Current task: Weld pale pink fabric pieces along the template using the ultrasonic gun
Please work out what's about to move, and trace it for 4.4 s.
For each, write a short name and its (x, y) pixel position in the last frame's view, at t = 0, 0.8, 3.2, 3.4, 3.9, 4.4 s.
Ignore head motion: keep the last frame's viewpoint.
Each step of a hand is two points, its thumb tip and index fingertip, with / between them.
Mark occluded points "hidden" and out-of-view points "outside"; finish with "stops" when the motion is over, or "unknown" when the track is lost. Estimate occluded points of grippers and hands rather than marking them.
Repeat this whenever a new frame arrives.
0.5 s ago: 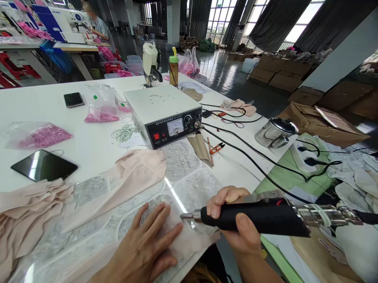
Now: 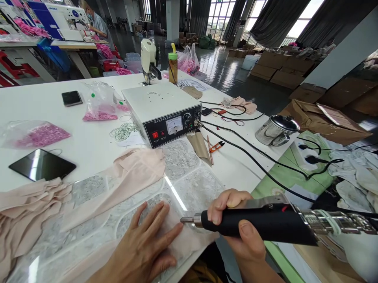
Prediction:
black ultrasonic welding gun: (269, 224) (297, 238) hidden (334, 262) (329, 264) (324, 254)
pale pink fabric piece: (136, 259) (133, 247) (129, 242) stops
left hand: (171, 252)/(183, 226) (160, 244)/(172, 215) (183, 266)/(192, 226) (182, 264)/(191, 228) (189, 269)/(203, 230) (187, 273)/(202, 232)
right hand: (245, 221)/(232, 207) (283, 238)/(260, 218) unknown

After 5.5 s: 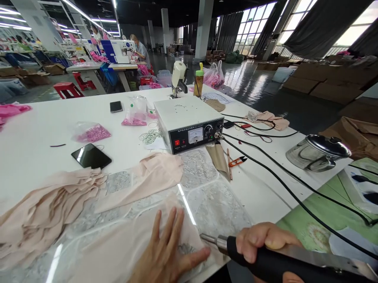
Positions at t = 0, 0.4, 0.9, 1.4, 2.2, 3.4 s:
black ultrasonic welding gun: (302, 270) (282, 258) (283, 258) (295, 264) (317, 275) (306, 269)
pale pink fabric piece: (133, 248) (131, 246) (131, 247) (134, 246) (142, 239) (142, 237)
left hand: (190, 268)/(210, 246) outside/(208, 245) outside/(207, 244) outside/(210, 244) outside/(205, 238) (196, 271)/(208, 238)

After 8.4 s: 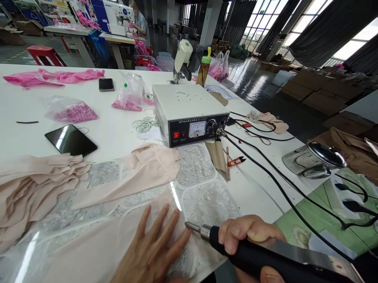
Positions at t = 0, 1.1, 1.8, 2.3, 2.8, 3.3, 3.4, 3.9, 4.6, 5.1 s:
black ultrasonic welding gun: (275, 259) (272, 253) (315, 257) (297, 252) (282, 248) (305, 260) (303, 261) (306, 271) (279, 268) outside
pale pink fabric piece: (118, 244) hidden (136, 230) (118, 239) (85, 239) (41, 239) stops
pale pink fabric piece: (127, 186) (127, 186) (127, 186) (127, 186) (127, 186) (135, 190) (129, 207) (112, 234) (111, 246) (108, 243)
right hand: (275, 274)/(253, 241) (254, 253)/(243, 237) (294, 235)/(284, 221) unknown

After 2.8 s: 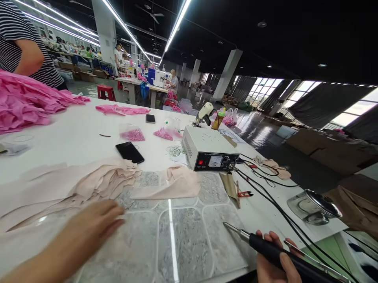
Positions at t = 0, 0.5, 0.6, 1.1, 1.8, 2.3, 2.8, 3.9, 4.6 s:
black ultrasonic welding gun: (286, 258) (303, 266) (302, 267) (301, 265) (278, 246) (304, 262) (259, 227) (299, 269) (294, 264)
pale pink fabric piece: (113, 235) (91, 220) stops
pale pink fabric piece: (165, 191) (172, 194) (170, 204) (156, 221) (155, 230) (154, 227) (155, 231) (159, 238) (161, 227)
right hand: (283, 246)/(288, 243) (288, 248)/(290, 241) (289, 248)/(290, 240) (290, 249)/(283, 237) (266, 232)/(260, 221) (286, 247)/(279, 232) (246, 216)/(244, 207) (284, 258)/(275, 240) (282, 254)/(273, 237)

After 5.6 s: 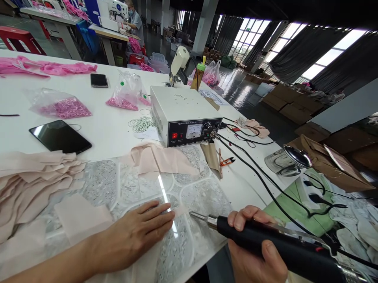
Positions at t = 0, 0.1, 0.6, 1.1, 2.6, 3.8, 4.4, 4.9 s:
black ultrasonic welding gun: (278, 246) (278, 245) (276, 243) (274, 241) (273, 236) (265, 231) (252, 231) (257, 241)
right hand: (268, 240)/(256, 222) (267, 239)/(255, 222) (266, 238)/(255, 219) (265, 237)/(254, 217) (255, 228)/(248, 216) (245, 222)/(238, 215) (231, 223)/(225, 216) (238, 233)/(229, 223)

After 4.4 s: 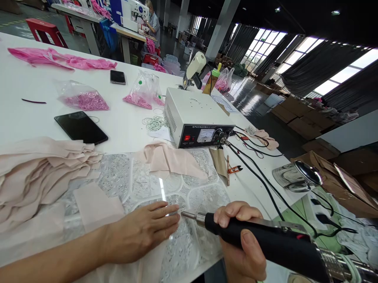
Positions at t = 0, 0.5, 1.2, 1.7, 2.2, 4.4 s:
black ultrasonic welding gun: (269, 240) (273, 250) (283, 248) (295, 264) outside (284, 280)
pale pink fabric piece: (127, 236) (125, 236) (125, 243) (132, 238) (137, 216) (134, 217)
left hand: (168, 233)/(183, 229) (168, 232)/(181, 228) (167, 235)/(179, 227) (126, 244)/(153, 244) (135, 236)/(162, 232) (166, 277)/(191, 243)
right hand: (246, 229)/(240, 221) (253, 240)/(243, 229) (260, 237)/(252, 223) (268, 252)/(258, 236) (284, 270)/(269, 250) (271, 279)/(258, 257)

